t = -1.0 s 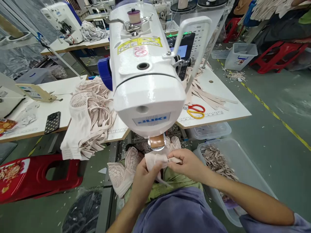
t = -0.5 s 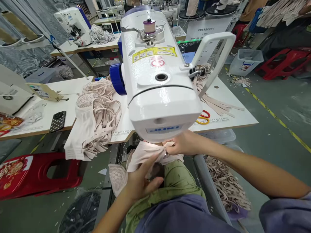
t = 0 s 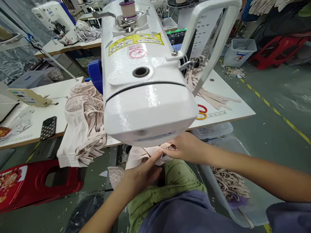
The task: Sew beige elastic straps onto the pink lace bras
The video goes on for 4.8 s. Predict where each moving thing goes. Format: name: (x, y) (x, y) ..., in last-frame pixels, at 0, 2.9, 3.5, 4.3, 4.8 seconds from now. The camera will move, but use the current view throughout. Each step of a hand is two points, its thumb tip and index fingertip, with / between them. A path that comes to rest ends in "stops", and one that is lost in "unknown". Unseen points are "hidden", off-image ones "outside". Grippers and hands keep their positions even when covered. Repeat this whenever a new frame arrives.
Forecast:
pink lace bra: (141, 159) (132, 168) (154, 170) (142, 173) (138, 173)
left hand: (157, 166)/(161, 150) (159, 160)/(154, 144) (186, 201)/(170, 170) (170, 168)/(169, 182) (163, 168)/(165, 179)
right hand: (164, 149)/(164, 149) (165, 131)/(164, 127) (178, 158)/(176, 162) (173, 170)/(176, 174) (167, 166)/(164, 165)

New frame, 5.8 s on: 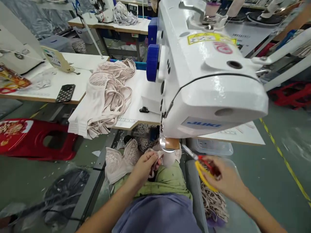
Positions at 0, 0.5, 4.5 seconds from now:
pink lace bra: (136, 157) (137, 160) (143, 151)
red and yellow scissors: (203, 167) (182, 176) (210, 118)
left hand: (162, 153)/(160, 161) (161, 160)/(158, 168) (163, 160)/(161, 143)
right hand: (203, 167)/(199, 161) (183, 179)/(180, 170) unknown

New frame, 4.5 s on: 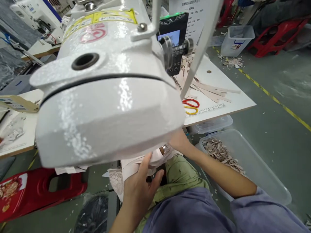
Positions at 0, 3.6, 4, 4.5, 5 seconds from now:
pink lace bra: (134, 168) (175, 184) (162, 167) (166, 177) (176, 158)
beige elastic strap: hidden hidden hidden (182, 134) (181, 158)
left hand: (158, 169)/(150, 151) (171, 161)/(175, 161) (174, 167)/(173, 175) (170, 158)/(176, 163) unknown

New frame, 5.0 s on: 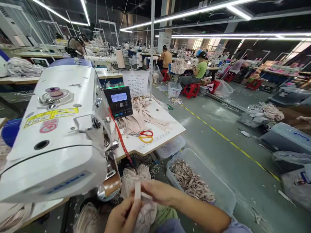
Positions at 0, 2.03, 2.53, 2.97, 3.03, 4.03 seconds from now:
pink lace bra: (134, 191) (110, 222) (112, 226) (115, 211) (115, 208) (112, 205)

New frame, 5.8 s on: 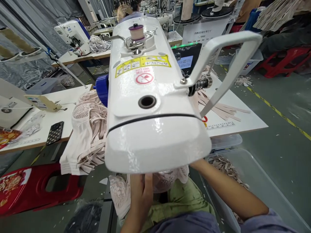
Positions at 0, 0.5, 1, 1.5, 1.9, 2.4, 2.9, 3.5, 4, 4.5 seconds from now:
pink lace bra: (156, 183) (157, 186) (159, 178) (183, 205) (162, 192) (157, 188) (141, 190) (143, 193) (188, 171) (183, 171)
beige elastic strap: hidden hidden hidden (179, 173) (194, 169) (176, 164) (171, 190) (170, 190) (168, 187) (167, 185)
left hand: (147, 170)/(150, 164) (153, 164)/(156, 169) (153, 161)/(152, 162) (193, 208)/(199, 206) (152, 190)/(149, 195) (150, 175)/(155, 172) (167, 192)/(169, 199) (162, 197)/(166, 196) unknown

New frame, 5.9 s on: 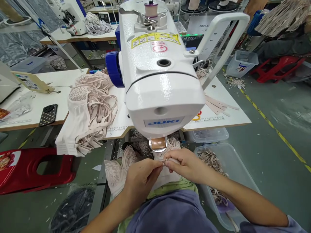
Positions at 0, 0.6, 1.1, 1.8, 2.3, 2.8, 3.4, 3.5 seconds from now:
pink lace bra: (146, 166) (146, 161) (189, 164) (154, 160) (154, 159) (149, 159) (152, 159) (152, 157)
beige elastic strap: (169, 161) (172, 161) (161, 141) (163, 141) (164, 145) hidden hidden hidden
right hand: (165, 162)/(165, 168) (162, 166)/(159, 172) (158, 145)/(161, 148) (165, 146)/(160, 142) (168, 146)/(163, 137) unknown

